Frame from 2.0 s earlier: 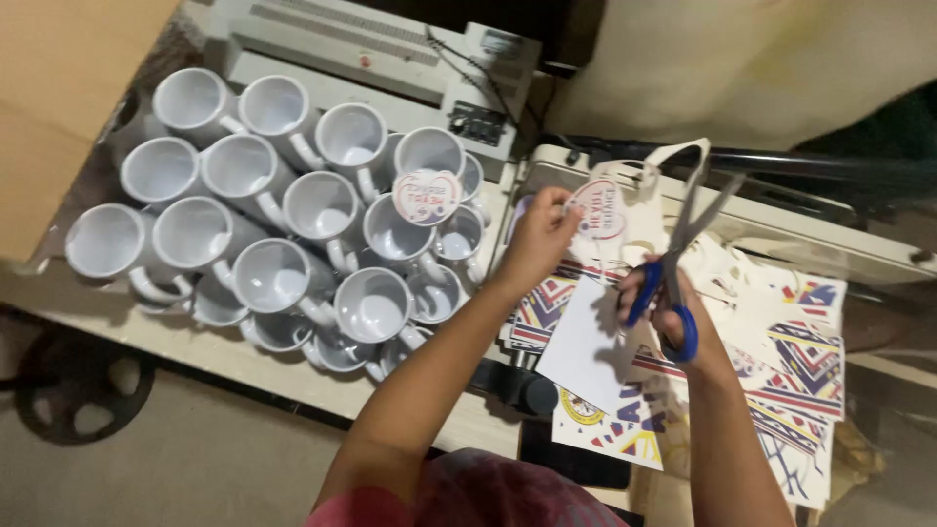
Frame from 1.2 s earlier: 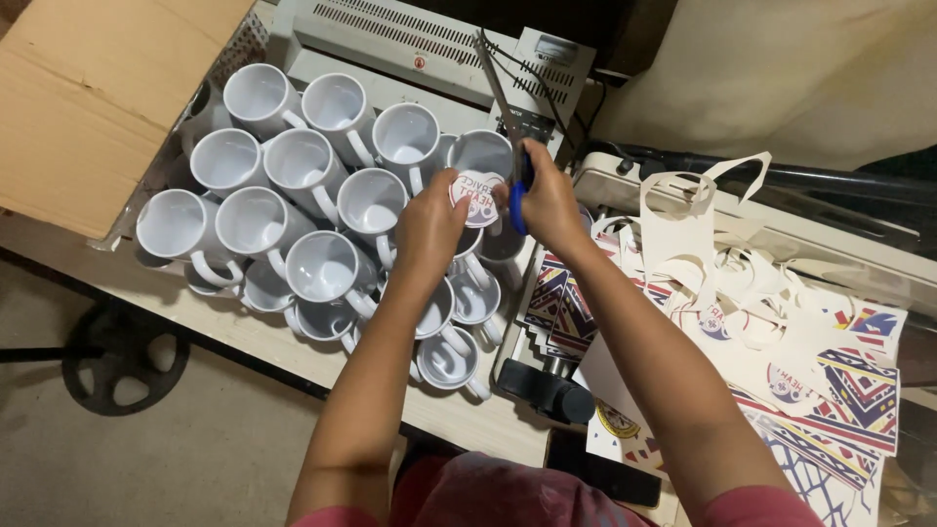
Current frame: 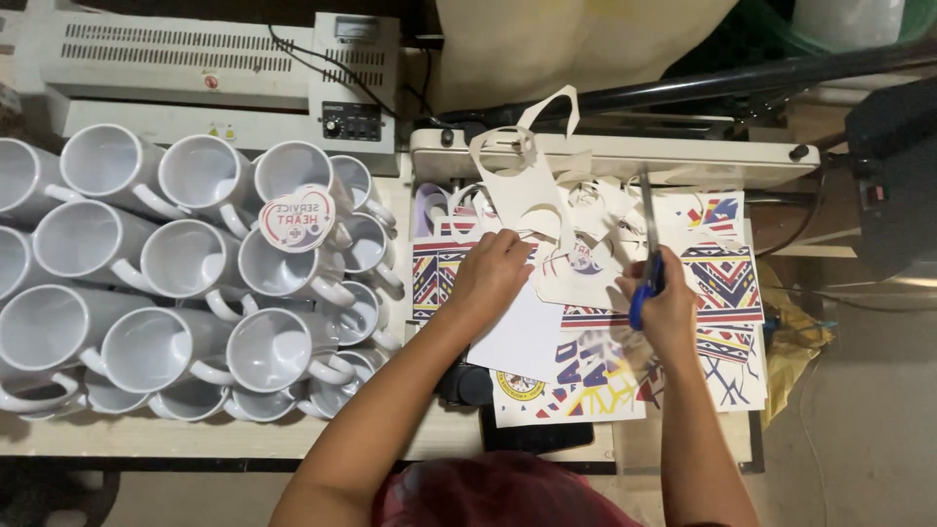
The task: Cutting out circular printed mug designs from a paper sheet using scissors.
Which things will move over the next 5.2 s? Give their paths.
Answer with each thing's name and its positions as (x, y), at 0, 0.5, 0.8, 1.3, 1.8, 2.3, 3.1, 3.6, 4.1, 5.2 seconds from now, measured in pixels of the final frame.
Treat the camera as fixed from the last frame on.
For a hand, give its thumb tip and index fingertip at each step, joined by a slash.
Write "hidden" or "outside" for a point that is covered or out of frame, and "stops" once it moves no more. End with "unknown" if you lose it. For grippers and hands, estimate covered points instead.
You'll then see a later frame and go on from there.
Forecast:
blue-handled scissors: (650, 261) (610, 203) (686, 182) (687, 206) (685, 260) (668, 216) (611, 247) (622, 248) (624, 241) (539, 263)
white paper offcut with round holes: (523, 187) (529, 194) (558, 195) (540, 203) (536, 191) (536, 191) (536, 191) (536, 191) (536, 191) hidden
left hand: (530, 272)/(527, 252) (549, 245)/(544, 214) (530, 202)/(527, 198) (539, 229)/(548, 206) (586, 278)/(584, 229) (577, 259)/(574, 229) (561, 231)/(565, 226) (579, 250)/(576, 240) (580, 269)/(579, 235) (483, 210)/(523, 206)
right hand: (618, 279)/(651, 250) (586, 224)/(613, 189) (631, 198)/(669, 170) (653, 227)/(688, 191) (649, 281)/(691, 249) (654, 237)/(681, 205) (588, 277)/(619, 234) (591, 276)/(629, 228) (593, 275)/(629, 225) (542, 279)/(546, 243)

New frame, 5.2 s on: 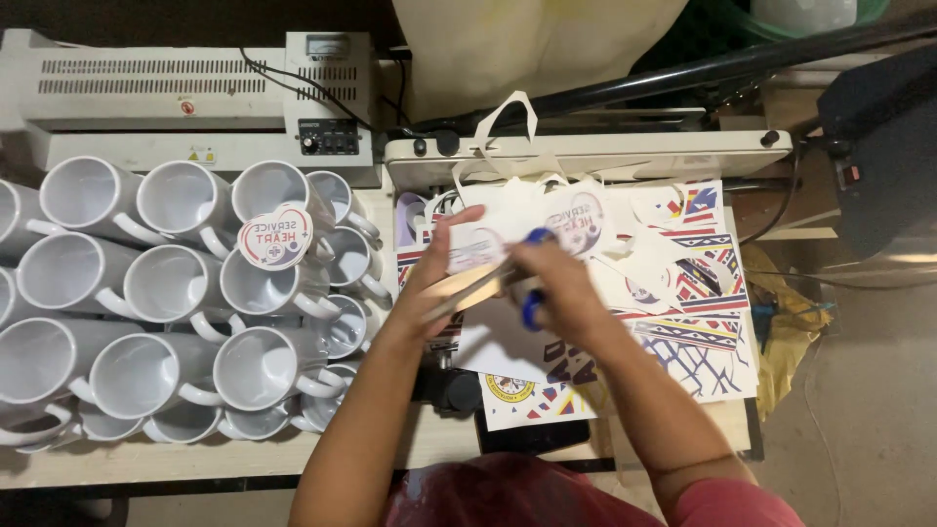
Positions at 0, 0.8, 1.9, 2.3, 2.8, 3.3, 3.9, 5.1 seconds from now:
blue-handled scissors: (508, 272) (485, 309) (481, 298) (489, 294) (495, 289) (505, 280) (515, 286) (540, 281)
white paper strip printed with heart logos: (527, 237) (444, 176) (457, 175) (488, 182) (492, 184) (529, 207) (540, 218) (517, 225)
left hand: (448, 224)/(489, 216) (400, 231)/(400, 204) (412, 229)/(410, 205) (430, 229)/(431, 215) (432, 227)/(435, 226) (451, 228)/(452, 229) (448, 228)/(458, 227) (455, 249)/(461, 250)
right hand: (514, 288)/(512, 252) (497, 366)/(467, 301) (467, 354)/(464, 297) (484, 352)/(471, 291) (479, 341)/(477, 293) (505, 341)/(488, 281) (513, 344)/(500, 291) (562, 345)/(531, 284)

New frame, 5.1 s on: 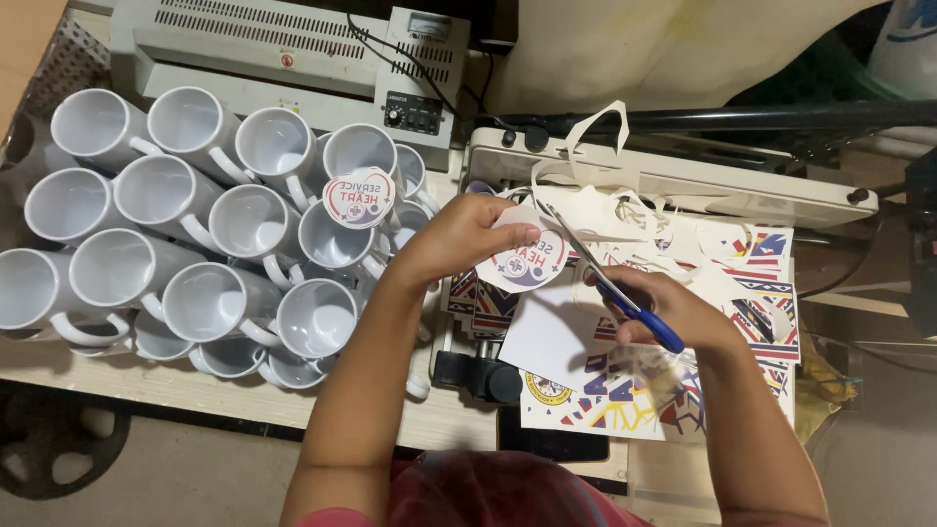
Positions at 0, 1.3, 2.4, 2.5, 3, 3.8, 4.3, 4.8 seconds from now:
blue-handled scissors: (603, 281) (603, 272) (581, 273) (583, 268) (590, 268) stops
heart logo paper cutout: (524, 252) (544, 203) (559, 221) (561, 225) (555, 226) (553, 224) (554, 228) (545, 229)
left hand: (535, 232)/(537, 235) (538, 210)/(544, 206) (554, 222)/(560, 223) (556, 225)/(561, 222) (548, 225)/(552, 236) (539, 210)/(522, 235) (544, 216)/(540, 233) (537, 211)/(533, 220)
right hand: (619, 345)/(590, 283) (604, 334)/(587, 277) (607, 326)/(551, 277) (612, 324)/(550, 273) (593, 325)/(564, 274) (599, 331)/(572, 274) (606, 330)/(573, 273) (594, 336)/(569, 278)

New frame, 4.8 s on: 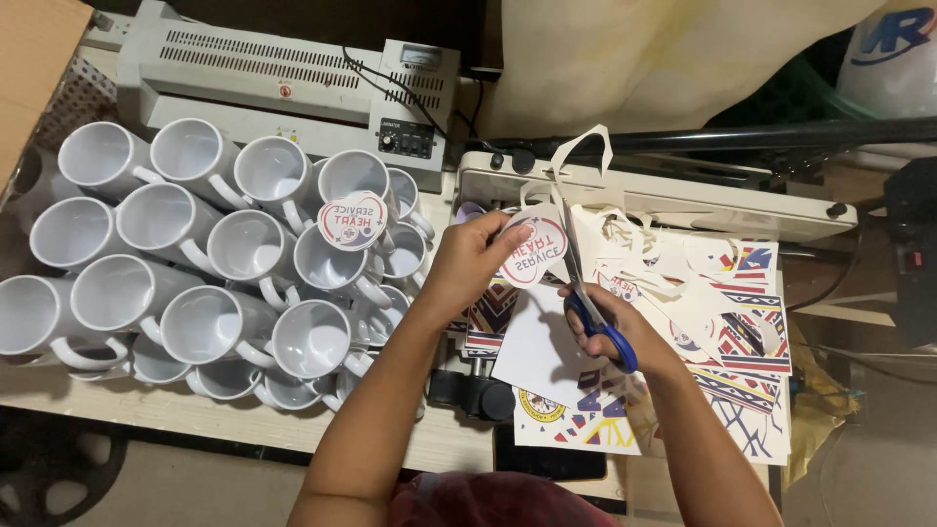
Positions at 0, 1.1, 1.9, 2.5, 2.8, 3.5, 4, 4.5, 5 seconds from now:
heart logo paper cutout: (533, 247) (529, 257) (536, 215) (539, 219) (539, 220) (533, 220) (537, 230) (537, 234) (530, 226)
left hand: (525, 231)/(522, 239) (530, 238)/(521, 251) (542, 229)/(549, 226) (540, 230)/(545, 233) (536, 230)/(542, 233) (522, 225)/(527, 234) (526, 237)/(529, 239) (526, 238)/(522, 244) (523, 232)/(519, 229)
right hand: (585, 351)/(560, 294) (604, 356)/(568, 297) (581, 328)/(566, 280) (582, 329)/(568, 278) (584, 334)/(568, 280) (586, 340)/(570, 286) (577, 338)/(562, 287) (588, 340)/(561, 288) (572, 335)/(560, 287)

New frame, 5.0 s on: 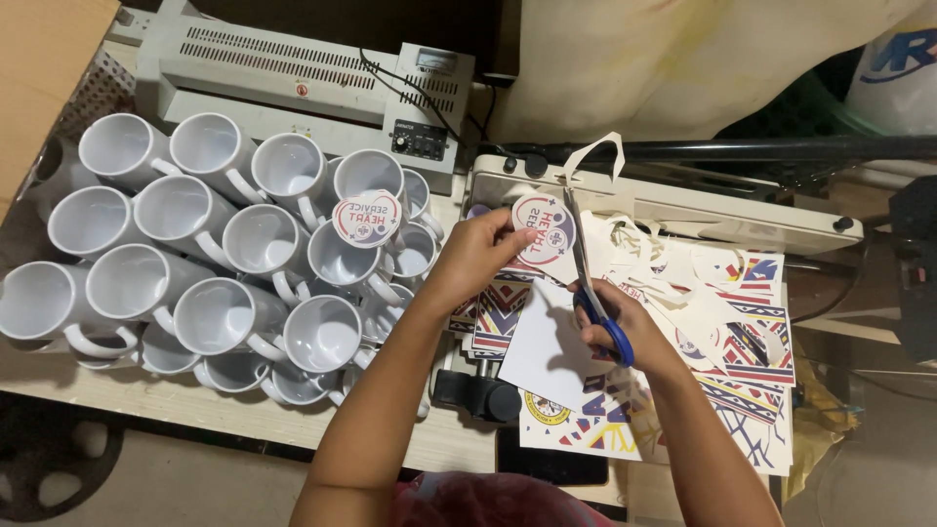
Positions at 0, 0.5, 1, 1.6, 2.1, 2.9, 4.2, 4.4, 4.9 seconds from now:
blue-handled scissors: (586, 281) (569, 197) (393, 148) (422, 160) (640, 241) (653, 248) (686, 212) (717, 186) (592, 266)
heart logo paper cutout: (542, 230) (510, 258) (370, 215) stops
white paper strip printed with heart logos: hidden (564, 239) (564, 239) (564, 239) (564, 239) (578, 230) (605, 267) (597, 244) (528, 181)
left hand: (535, 236)/(531, 233) (505, 243)/(503, 234) (361, 194)/(356, 192) (364, 198)/(354, 188) (538, 261)/(546, 245) (615, 258)/(607, 254) (596, 265)/(587, 266) (578, 241)/(573, 240) (546, 208)/(550, 196)
right hand: (580, 339)/(568, 292) (531, 242)/(552, 183) (381, 189)/(398, 142) (403, 196)/(431, 150) (604, 266)/(633, 235) (619, 269)/(645, 241) (654, 256)/(662, 207) (657, 231)/(681, 182) (599, 322)/(566, 256)

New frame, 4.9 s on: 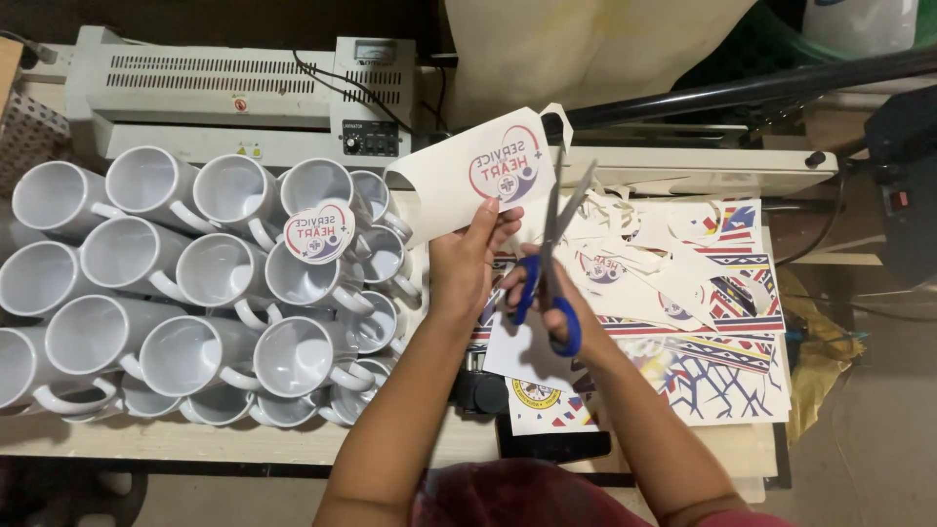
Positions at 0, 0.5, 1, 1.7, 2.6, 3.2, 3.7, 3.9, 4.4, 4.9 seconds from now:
blue-handled scissors: (548, 256) (526, 253) (524, 251) (543, 251) (539, 256) (547, 253) (549, 254) (550, 251) (559, 249) (573, 242)
white paper strip printed with heart logos: (471, 176) (476, 184) (474, 184) (488, 185) (478, 174) (474, 169) (483, 163) (483, 160) (488, 153) (494, 151)
left hand: (489, 204)/(494, 190) (500, 215)/(504, 201) (496, 215)/(506, 207) (498, 219)/(507, 219) (471, 209)/(487, 211) (468, 206)/(481, 214) (470, 199)/(481, 217) (469, 195)/(480, 209) (463, 174)/(471, 189) (468, 171)/(472, 189)
right hand: (556, 317)/(524, 247) (540, 309)/(509, 245) (516, 303)/(499, 255) (540, 305)/(521, 248) (526, 308)/(523, 258) (529, 304)/(528, 254) (549, 314)/(531, 257) (540, 305)/(533, 254) (551, 303)/(546, 252) (578, 294)/(554, 237)

